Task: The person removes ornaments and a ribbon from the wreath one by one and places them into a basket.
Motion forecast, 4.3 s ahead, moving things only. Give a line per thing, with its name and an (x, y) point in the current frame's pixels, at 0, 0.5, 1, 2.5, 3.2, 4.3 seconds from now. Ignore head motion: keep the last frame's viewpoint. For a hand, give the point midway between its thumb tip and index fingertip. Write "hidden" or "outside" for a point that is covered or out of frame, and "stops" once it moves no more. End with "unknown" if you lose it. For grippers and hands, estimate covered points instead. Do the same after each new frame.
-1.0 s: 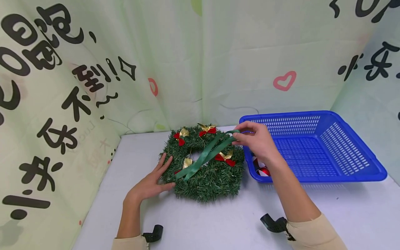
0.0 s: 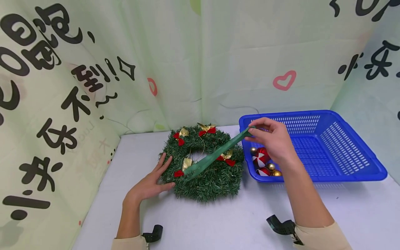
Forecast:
green ribbon: (217, 153) (219, 152) (222, 150) (256, 142) (273, 136) (280, 138)
right hand: (251, 128) (256, 126) (261, 123) (295, 114) (314, 109) (300, 115)

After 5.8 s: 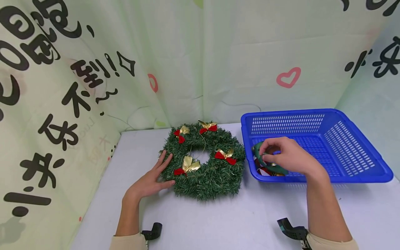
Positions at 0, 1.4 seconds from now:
right hand: (265, 156) (272, 172)

